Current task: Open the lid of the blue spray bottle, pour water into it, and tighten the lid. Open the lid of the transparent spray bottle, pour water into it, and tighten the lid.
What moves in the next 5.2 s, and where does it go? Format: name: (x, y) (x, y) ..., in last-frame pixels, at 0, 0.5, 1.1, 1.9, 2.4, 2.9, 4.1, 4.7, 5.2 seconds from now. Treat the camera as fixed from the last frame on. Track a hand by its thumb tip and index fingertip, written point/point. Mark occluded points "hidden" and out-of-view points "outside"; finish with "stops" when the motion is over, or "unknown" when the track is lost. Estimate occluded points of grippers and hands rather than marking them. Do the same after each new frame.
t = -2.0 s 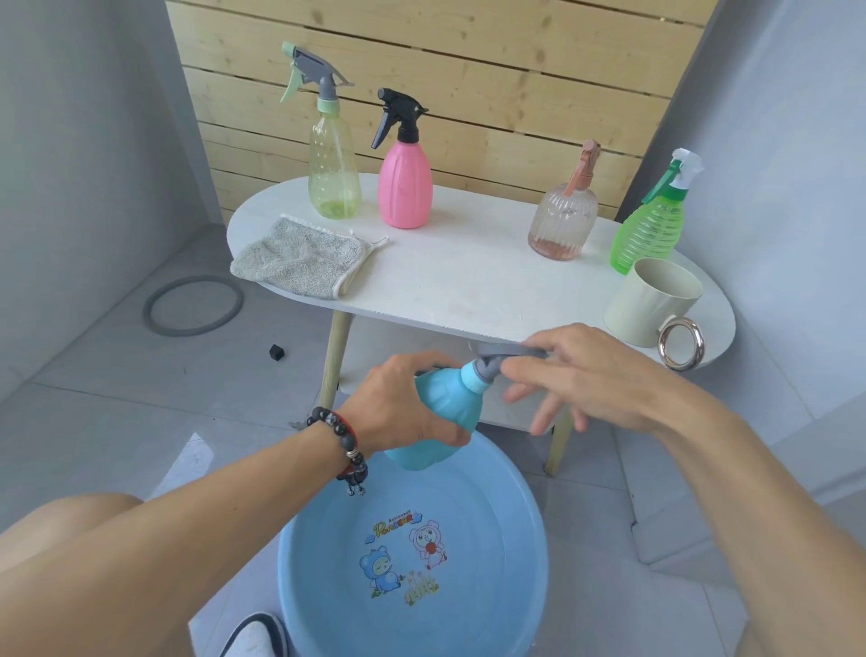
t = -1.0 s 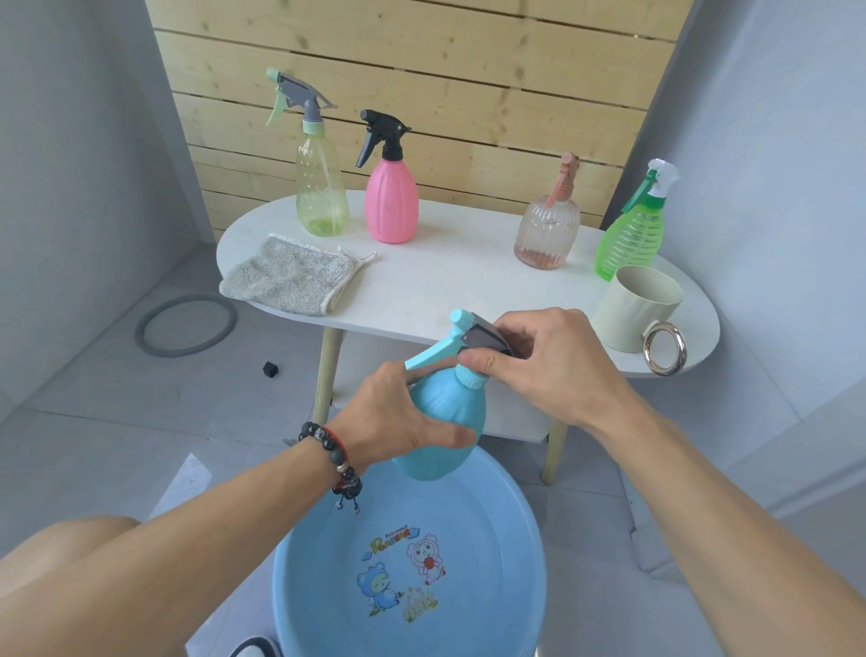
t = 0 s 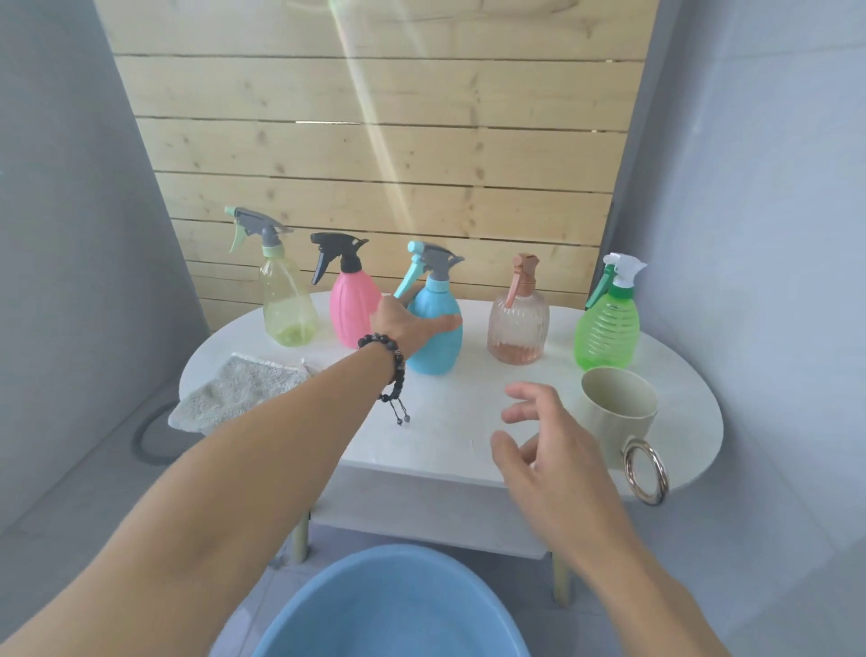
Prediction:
pink bottle body: (353, 309) (353, 309) (360, 305) (346, 455) (350, 518) (351, 521) (298, 487) (320, 492) (354, 518)
black spray head with tube: (340, 249) (340, 249) (342, 248) (407, 484) (400, 531) (402, 528) (492, 430) (470, 436) (471, 435)
left hand: (466, 312)/(434, 290) (464, 313)/(423, 295) (381, 301)/(339, 297) (344, 494)/(340, 412) (347, 552)/(351, 479) (351, 563)/(356, 479) (316, 507)/(294, 437) (332, 521)/(316, 445) (371, 550)/(355, 470)
right hand: (499, 430)/(506, 388) (497, 439)/(492, 409) (452, 436)/(445, 422) (404, 439)/(380, 483) (376, 527)/(386, 500) (380, 528)/(393, 506) (489, 437)/(470, 416) (517, 446)/(471, 409) (648, 439)/(666, 466)

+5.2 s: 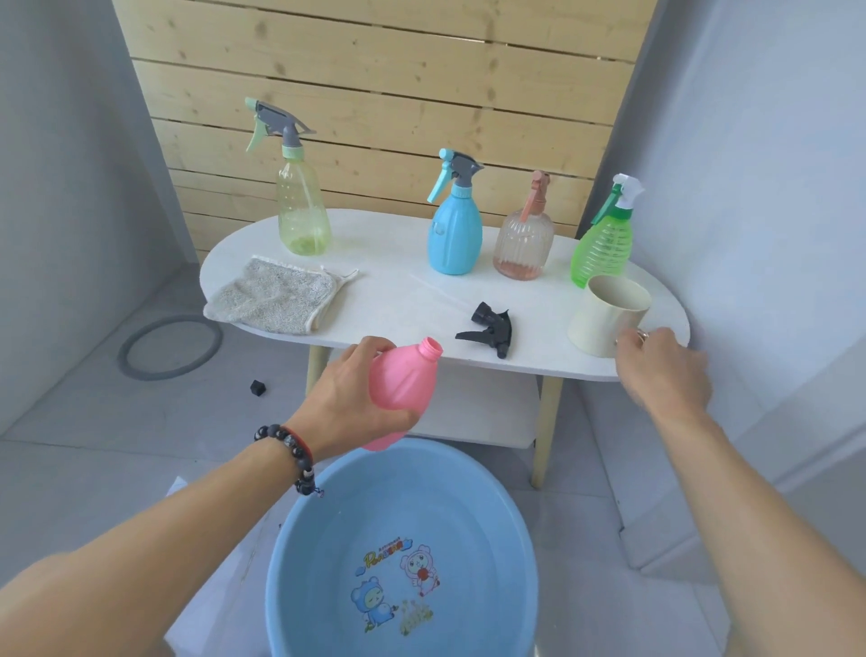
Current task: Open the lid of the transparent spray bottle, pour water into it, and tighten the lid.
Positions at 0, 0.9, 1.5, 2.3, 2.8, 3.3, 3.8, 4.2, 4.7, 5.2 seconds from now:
pink bottle body: (401, 387) (368, 482) (368, 479) (374, 483) (400, 476) (403, 483) (403, 487) stops
cream mug with ring handle: (609, 314) (445, 542) (425, 570) (462, 460) (466, 416) (464, 420) (471, 417) (473, 415) (473, 409) (468, 403)
left hand: (417, 411)/(396, 352) (373, 502)/(364, 441) (370, 501)/(363, 440) (377, 501)/(381, 438) (401, 498)/(411, 430) (405, 504)/(413, 436) (406, 508)/(415, 441) (408, 509)/(417, 444) (408, 506)/(419, 443) (411, 507)/(425, 445)
right hand: (640, 330)/(649, 355) (468, 555)/(474, 577) (444, 595)/(437, 593) (500, 451)/(530, 497) (511, 414)/(550, 454) (506, 420)/(555, 451) (512, 419)/(560, 443) (512, 422)/(554, 451) (510, 414)/(542, 453) (501, 418)/(524, 446)

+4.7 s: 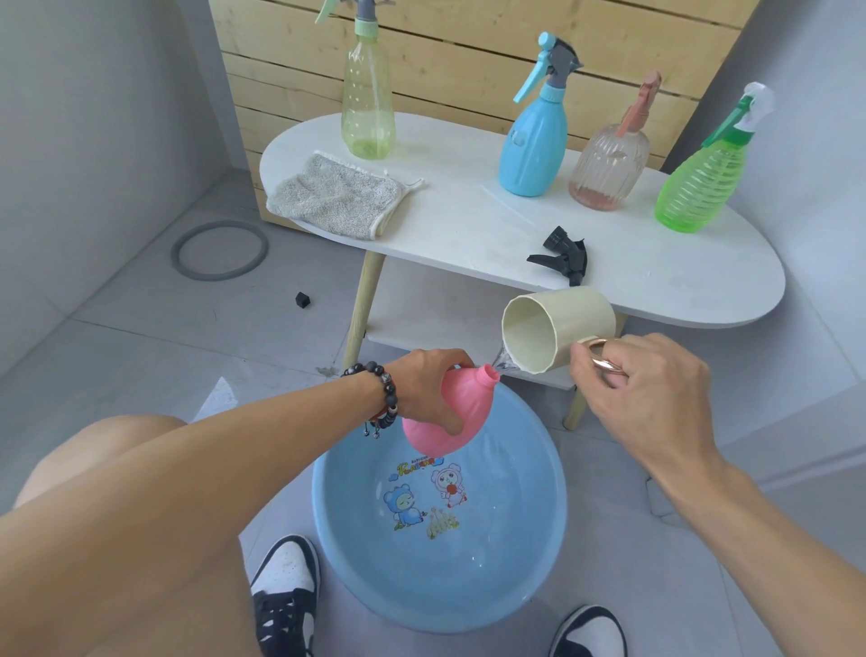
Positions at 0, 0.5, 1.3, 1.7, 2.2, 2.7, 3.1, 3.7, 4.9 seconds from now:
pink bottle body: (453, 409) (456, 409) (416, 406) (411, 410) (405, 406) (432, 382) (449, 384) (456, 396) (452, 405)
cream mug with ring handle: (556, 329) (550, 323) (474, 453) (481, 465) (439, 465) (532, 365) (552, 345) (548, 345) (562, 333)
left hand: (459, 422)/(473, 366) (462, 424)/(479, 368) (424, 416)/(437, 368) (420, 424)/(431, 373) (418, 419)/(426, 367) (444, 397)/(452, 347) (458, 399)/(470, 347) (467, 414)/(481, 360) (460, 418)/(477, 369)
right hand: (587, 343)/(622, 384) (578, 345)/(596, 377) (493, 453)/(497, 469) (500, 548)/(488, 539) (472, 471)/(485, 497) (565, 364)/(610, 404) (595, 348)/(610, 393) (588, 355)/(640, 379) (599, 348)/(646, 380)

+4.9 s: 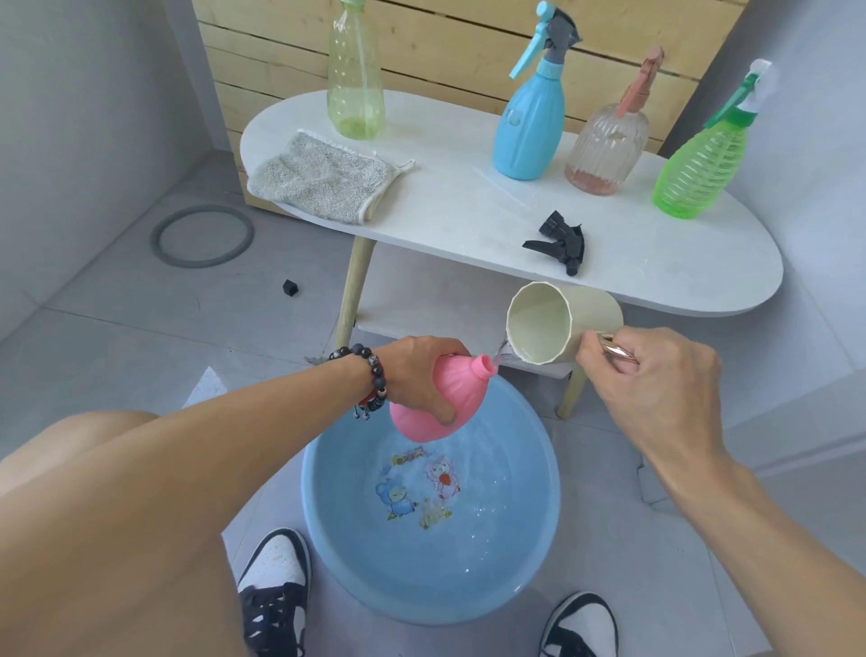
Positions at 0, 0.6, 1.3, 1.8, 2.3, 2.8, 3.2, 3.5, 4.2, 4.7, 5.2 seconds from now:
pink bottle body: (445, 397) (446, 398) (449, 399) (408, 397) (406, 400) (393, 400) (401, 393) (424, 387) (436, 391) (438, 397) (435, 403)
cream mug with ring handle: (560, 322) (562, 318) (553, 306) (483, 393) (476, 461) (431, 468) (512, 384) (538, 335) (534, 329) (535, 328) (543, 326)
left hand: (454, 410)/(471, 359) (456, 410)/(471, 361) (460, 412)/(474, 362) (416, 413)/(431, 359) (415, 417)/(431, 362) (402, 417)/(419, 365) (410, 408)/(430, 356) (432, 406)/(449, 350) (443, 405)/(459, 353) (444, 410)/(462, 359) (440, 416)/(460, 365)
right hand: (598, 338)/(648, 372) (602, 327)/(620, 374) (583, 328)/(599, 364) (504, 394)/(527, 424) (501, 539)/(498, 529) (465, 474)/(472, 501) (557, 388)/(565, 429) (585, 342)/(603, 386) (574, 340)/(620, 361) (577, 341)/(615, 366) (588, 336)/(613, 371)

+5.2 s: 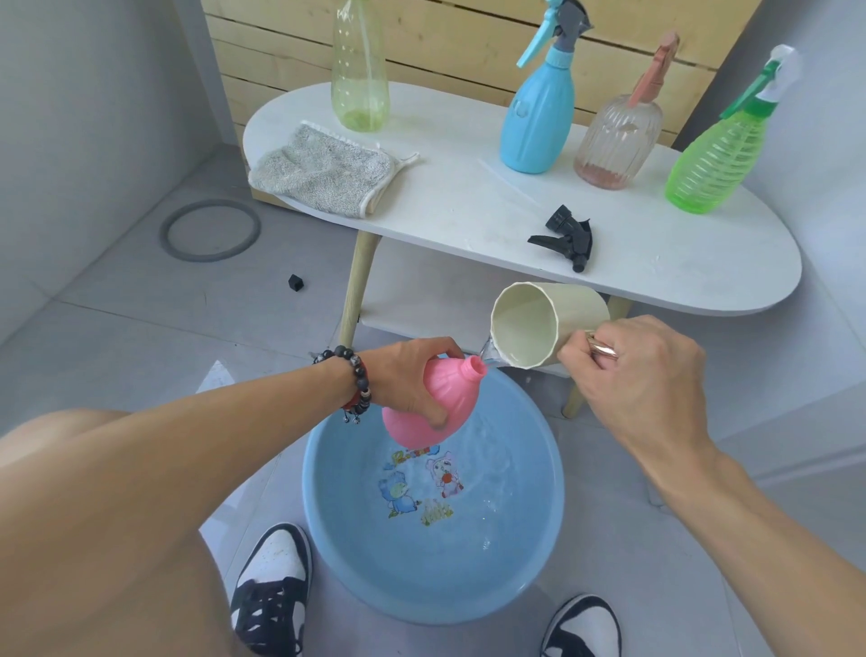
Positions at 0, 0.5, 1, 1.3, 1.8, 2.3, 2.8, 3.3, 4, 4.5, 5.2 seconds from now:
pink bottle body: (436, 401) (435, 406) (437, 408) (437, 408) (429, 400) (418, 385) (411, 380) (421, 381) (424, 394) (427, 397) (428, 403)
cream mug with ring handle: (547, 324) (550, 320) (546, 315) (540, 316) (526, 355) (494, 461) (447, 473) (523, 364) (513, 327) stops
left hand: (441, 415)/(462, 362) (440, 419)/(461, 368) (442, 421)/(463, 370) (443, 421)/(465, 370) (426, 421)/(455, 365) (425, 411)/(437, 348) (425, 402)/(438, 349) (432, 397)/(448, 351) (437, 412)/(458, 360) (441, 416)/(458, 372) (441, 421)/(454, 382)
right hand: (594, 334)/(619, 371) (599, 328)/(617, 371) (590, 323)/(604, 368) (581, 330)/(595, 371) (566, 362)/(594, 401) (514, 546)/(506, 535) (481, 474)/(482, 497) (580, 367)/(598, 405) (560, 336)/(600, 371) (566, 332)/(594, 371) (565, 330)/(584, 372)

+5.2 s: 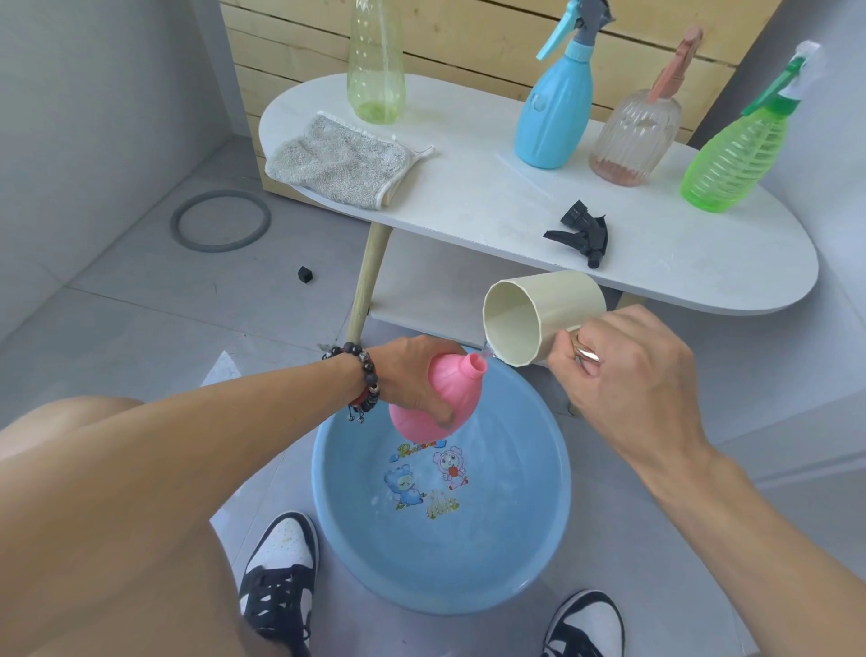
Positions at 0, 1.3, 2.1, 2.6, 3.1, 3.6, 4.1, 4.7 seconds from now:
pink bottle body: (440, 396) (415, 390) (447, 370) (455, 367) (453, 346) (443, 343) (449, 360) (459, 366)
black spray head with tube: (585, 233) (585, 233) (585, 233) (585, 233) (586, 243) (677, 228) (597, 281) (527, 296)
cream mug with ring handle: (541, 317) (517, 383) (724, 254) (742, 218) (743, 207) stops
left hand: (453, 414)/(466, 375) (431, 407)/(447, 367) (463, 386)/(469, 351) (470, 383)/(477, 349) (470, 359)/(472, 325) (469, 354)/(464, 317) (469, 380)/(482, 326) (484, 388)/(489, 330)
right hand: (581, 325)/(600, 367) (547, 429)/(552, 434) (766, 262)/(754, 324) (784, 228)/(763, 273) (570, 280)/(569, 238) (637, 228)/(628, 240) (572, 294)/(587, 301) (494, 309)/(513, 244)

